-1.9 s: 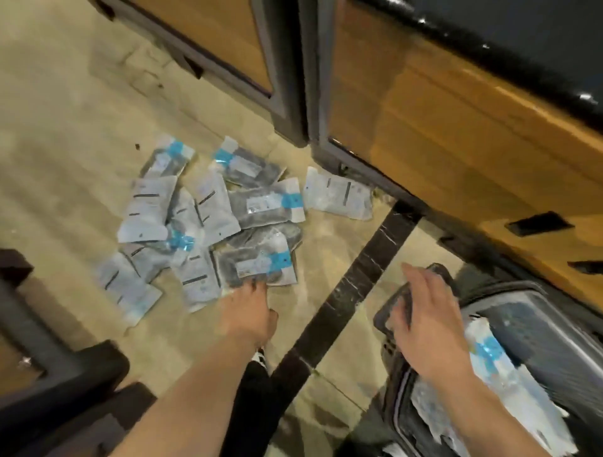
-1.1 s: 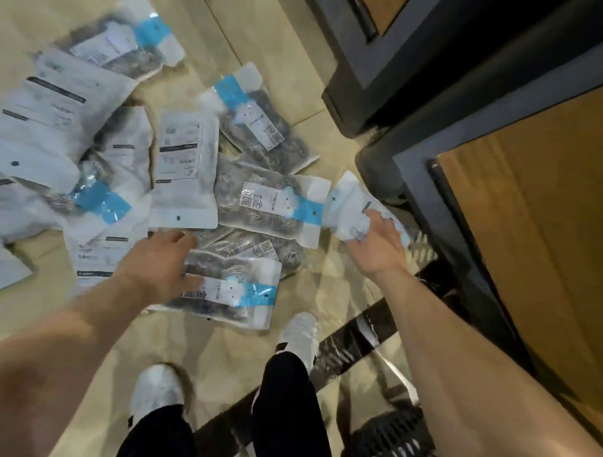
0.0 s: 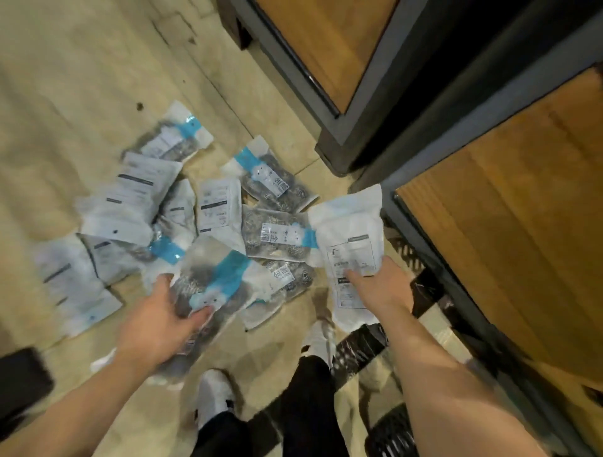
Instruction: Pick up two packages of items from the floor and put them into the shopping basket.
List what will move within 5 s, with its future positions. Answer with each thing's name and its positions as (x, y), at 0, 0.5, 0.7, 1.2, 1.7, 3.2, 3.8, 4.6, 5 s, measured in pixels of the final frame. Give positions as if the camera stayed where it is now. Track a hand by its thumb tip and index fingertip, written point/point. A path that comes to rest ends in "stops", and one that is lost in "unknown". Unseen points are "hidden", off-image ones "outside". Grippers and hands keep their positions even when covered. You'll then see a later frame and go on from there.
steel scourer pack: (198, 311) outside hidden hidden outside (399, 421) stops
steel scourer pack: (351, 256) outside hidden hidden outside outside stops
black shopping basket: (396, 435) (396, 435) (396, 435) (396, 435) (396, 435) (381, 414) (422, 454) (439, 441) (439, 441)

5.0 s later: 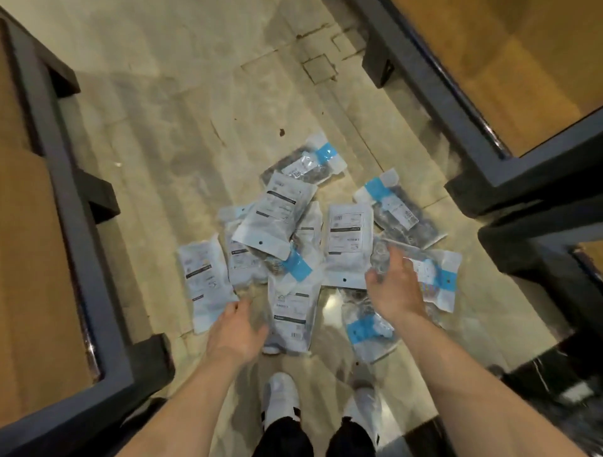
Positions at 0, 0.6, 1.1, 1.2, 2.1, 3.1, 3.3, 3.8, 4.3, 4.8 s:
steel scourer pack: (292, 316) (297, 311) (261, 333) (246, 344) hidden hidden hidden outside outside outside
steel scourer pack: (347, 245) (347, 242) (365, 262) (376, 271) hidden hidden hidden outside outside outside
left hand: (267, 322)/(248, 301) (298, 304)/(285, 296) (275, 324)/(251, 312) (262, 333)/(236, 320) unknown
right hand: (370, 267)/(389, 243) (342, 249)/(366, 216) (358, 266)/(387, 235) (368, 277)/(400, 242) unknown

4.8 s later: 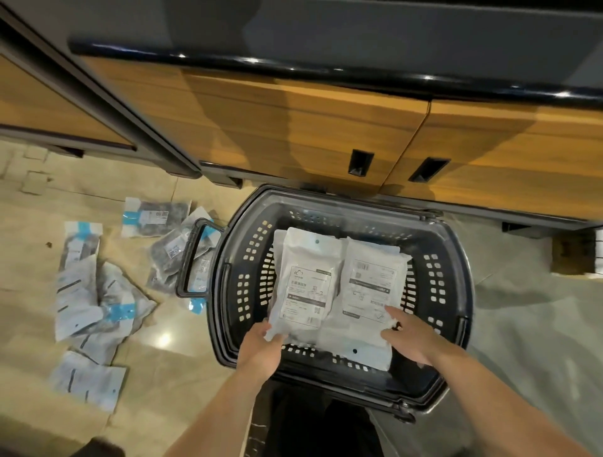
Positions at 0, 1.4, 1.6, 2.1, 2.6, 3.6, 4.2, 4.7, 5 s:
steel scourer pack: (367, 302) hidden hidden hidden hidden hidden (356, 296) stops
steel scourer pack: (111, 314) (111, 314) (111, 314) (108, 321) (31, 350) hidden hidden hidden hidden
steel scourer pack: (77, 297) (77, 297) (77, 297) (80, 298) (48, 308) hidden hidden hidden hidden
left hand: (277, 331)/(271, 325) outside (11, 377)/(17, 379) (79, 321)/(89, 324) outside/(32, 343) unknown
right hand: (382, 330)/(384, 304) outside/(11, 299) (25, 306)/(41, 296) (68, 301)/(97, 285) (37, 305)/(45, 304) unknown

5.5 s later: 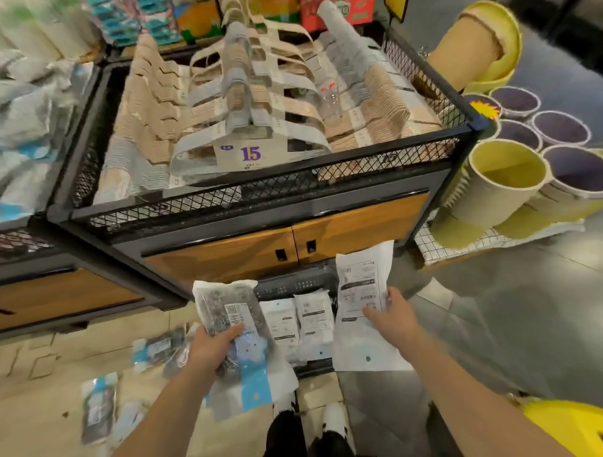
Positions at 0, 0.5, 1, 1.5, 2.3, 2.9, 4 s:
steel scourer pack: (241, 345) (279, 336) (278, 334) (275, 333) (281, 330) stops
steel scourer pack: (366, 307) (330, 319) (315, 323) (311, 322) (305, 318) stops
left hand: (246, 324)/(232, 324) (281, 322)/(276, 324) (278, 324)/(268, 322) (269, 327)/(267, 322) (163, 391)/(158, 393) (101, 455)/outside (154, 425)/(150, 438)
right hand: (365, 307)/(375, 292) (327, 318)/(334, 307) (316, 324)/(323, 310) (308, 326)/(314, 315) (244, 323)/(240, 313) (132, 372)/(133, 361) (190, 368)/(164, 356)

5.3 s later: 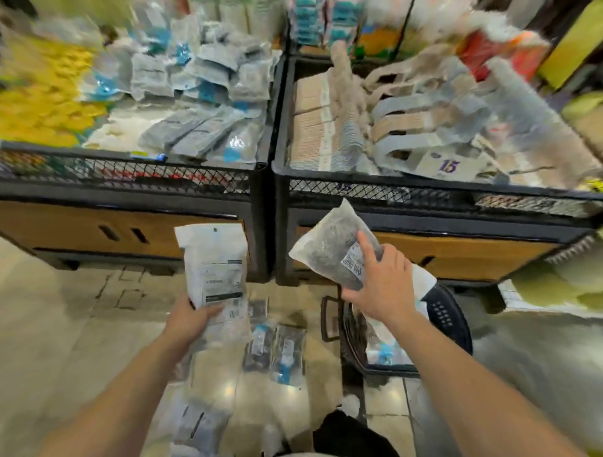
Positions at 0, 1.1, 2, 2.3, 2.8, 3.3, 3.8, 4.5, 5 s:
steel scourer pack: (217, 281) (398, 279) (374, 321) (373, 322) (379, 323) stops
steel scourer pack: (360, 266) (550, 337) (429, 328) (412, 329) (421, 330) stops
left hand: (224, 306)/(215, 296) (421, 296)/(408, 283) (395, 326)/(380, 319) (388, 340)/(379, 313) (371, 327)/(357, 311) (282, 368)/(263, 363) (244, 373)/(233, 369) (249, 361)/(240, 358) (260, 354)/(247, 357)
right hand: (341, 289)/(362, 232) (535, 320)/(573, 300) (424, 317)/(438, 308) (412, 334)/(419, 313) (420, 324)/(419, 307) (371, 314)/(364, 304) (284, 321)/(279, 304) (284, 347)/(290, 327) (283, 351)/(298, 329)

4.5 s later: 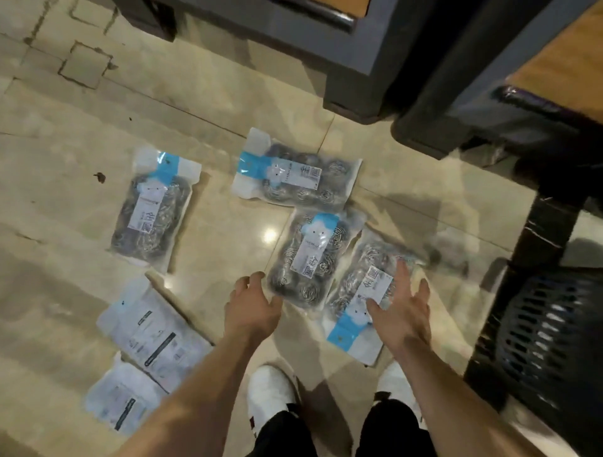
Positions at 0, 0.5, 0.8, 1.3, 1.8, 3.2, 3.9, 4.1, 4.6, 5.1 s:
steel scourer pack: (313, 254) (314, 263) (287, 316) hidden hidden hidden outside hidden outside hidden
steel scourer pack: (367, 294) (371, 300) (409, 351) hidden hidden hidden hidden hidden hidden hidden
left hand: (278, 294)/(262, 273) (308, 281)/(278, 274) (283, 346)/(232, 338) unknown
right hand: (370, 298)/(403, 257) (361, 298)/(416, 268) (397, 339)/(463, 270) unknown

